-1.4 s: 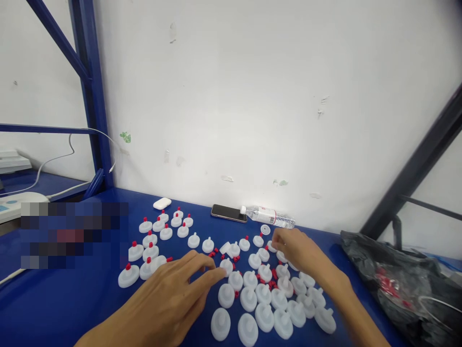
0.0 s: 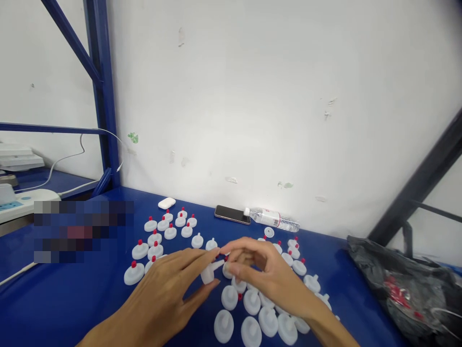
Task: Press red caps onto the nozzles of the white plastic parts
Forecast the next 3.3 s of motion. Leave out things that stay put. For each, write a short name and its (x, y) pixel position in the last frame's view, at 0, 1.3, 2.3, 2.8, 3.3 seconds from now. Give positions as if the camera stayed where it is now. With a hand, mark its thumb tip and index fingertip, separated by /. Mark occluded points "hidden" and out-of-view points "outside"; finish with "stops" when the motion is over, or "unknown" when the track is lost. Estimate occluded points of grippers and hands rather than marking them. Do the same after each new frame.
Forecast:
small red cap: (226, 257) (228, 328) hidden hidden hidden
left hand: (215, 281)/(223, 255) (210, 295)/(239, 287) (204, 273)/(224, 271) (206, 279)/(226, 280) (211, 282)/(226, 286)
right hand: (226, 266)/(218, 258) outside/(199, 310) (253, 233)/(262, 244) (265, 244)/(266, 249) (289, 264)/(287, 265)

